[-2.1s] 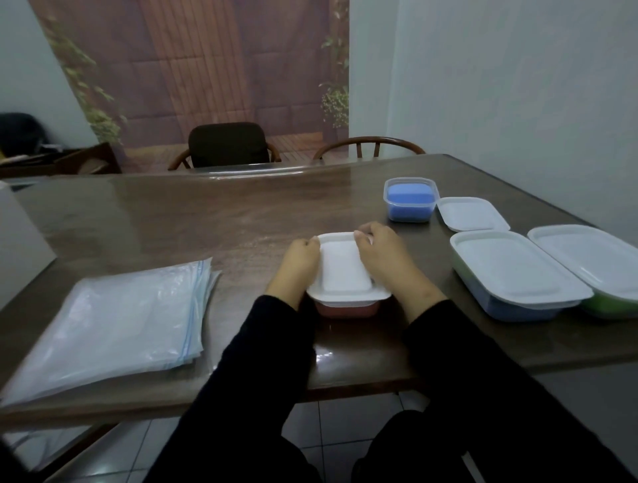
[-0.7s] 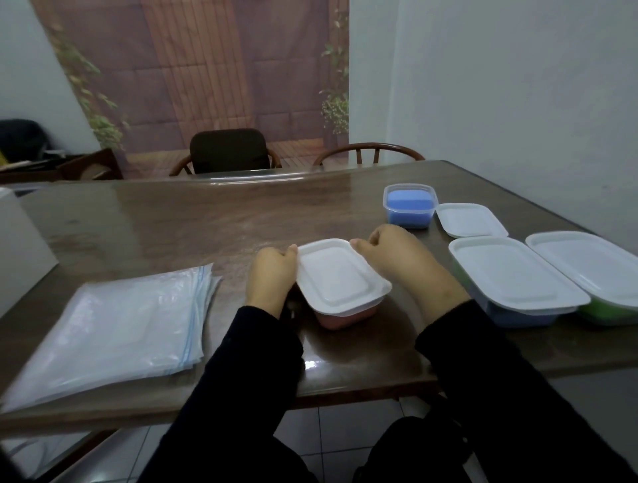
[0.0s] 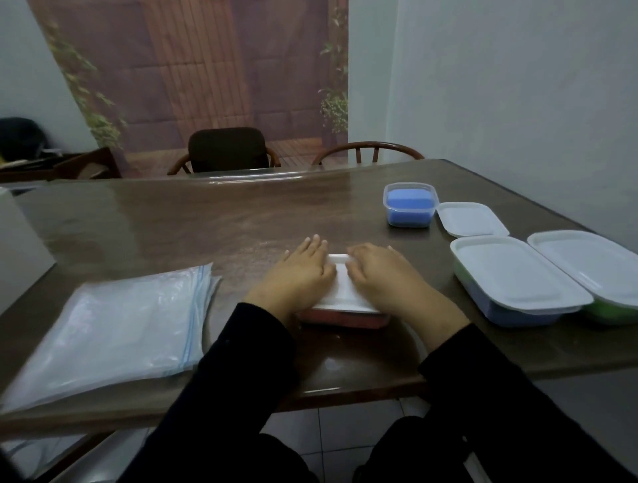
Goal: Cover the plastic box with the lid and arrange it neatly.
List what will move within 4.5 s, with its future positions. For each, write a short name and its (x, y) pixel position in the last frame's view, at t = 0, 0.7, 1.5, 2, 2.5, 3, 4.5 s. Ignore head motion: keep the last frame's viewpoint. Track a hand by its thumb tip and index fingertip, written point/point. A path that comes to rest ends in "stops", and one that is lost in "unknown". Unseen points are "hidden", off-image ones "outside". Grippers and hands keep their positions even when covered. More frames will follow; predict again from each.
pink plastic box with white lid: (341, 293) (339, 292) (390, 287) (430, 282) stops
small clear box with blue contents: (410, 205) (410, 205) (410, 205) (410, 205) (410, 205) (414, 203) (292, 297)
small white plastic lid: (472, 219) (472, 219) (472, 219) (472, 219) (472, 219) (474, 218) (300, 236)
left hand: (329, 260)/(324, 237) (340, 258)/(332, 236) (402, 272)/(389, 252) (455, 269)/(447, 248) (413, 199)/(405, 202) (404, 200)/(394, 213) (265, 305)/(269, 309)
right hand: (352, 260)/(346, 249) (348, 268)/(351, 245) (495, 275)/(495, 256) (535, 273)/(504, 254) (504, 202)/(502, 205) (507, 225)/(515, 232) (333, 249)/(335, 230)

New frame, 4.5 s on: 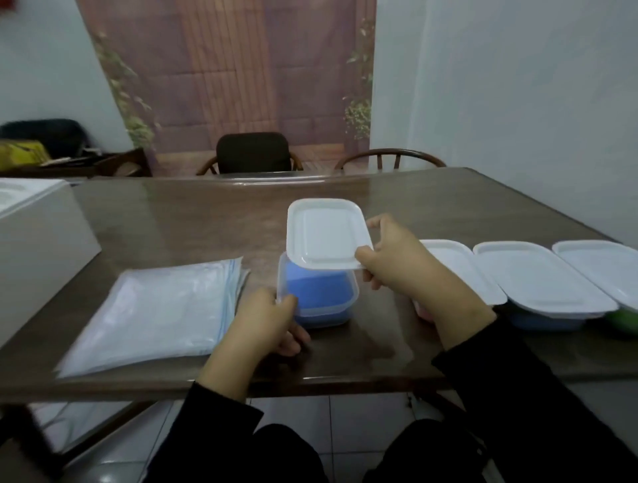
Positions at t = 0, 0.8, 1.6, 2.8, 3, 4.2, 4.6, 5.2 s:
small clear box with blue contents: (318, 291) (317, 303) (317, 300) (323, 299) (323, 299) (319, 290) (329, 295) (367, 293)
small white plastic lid: (327, 234) (318, 276) (317, 276) (321, 277) (318, 279) (320, 268) (322, 274) (367, 272)
left hand: (293, 296)/(296, 301) (284, 284)/(282, 279) (287, 254)/(285, 258) (288, 243)/(282, 261) (267, 261)/(270, 254) (304, 246)/(306, 235) (341, 260)/(310, 248) (397, 274)/(388, 252)
right hand: (359, 247)/(361, 229) (352, 276)/(353, 261) (333, 246)/(337, 236) (327, 232)/(343, 255) (338, 245)/(342, 253) (324, 270)/(345, 250) (366, 254)/(374, 225) (565, 276)/(573, 264)

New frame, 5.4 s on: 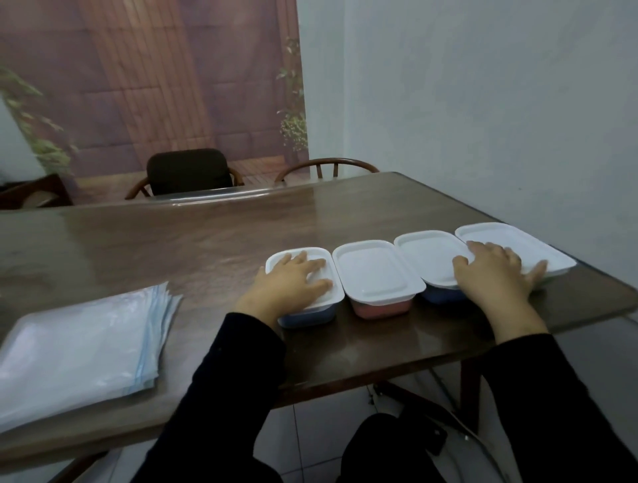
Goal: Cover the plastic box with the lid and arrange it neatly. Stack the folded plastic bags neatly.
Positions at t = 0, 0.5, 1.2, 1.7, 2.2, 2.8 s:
stack of clear zip bags: (80, 351) (80, 351) (101, 348) (118, 322) (159, 298) (168, 247)
left hand: (329, 278)/(324, 257) (264, 263)/(258, 244) (37, 346)/outside (59, 314)/(68, 317) (90, 270)/(104, 253) (126, 234)/(152, 237)
right hand: (465, 257)/(471, 242) (409, 230)/(419, 218) (129, 322)/(181, 306) (173, 297)/(177, 273) (215, 270)/(216, 251) (183, 148)/(182, 112)

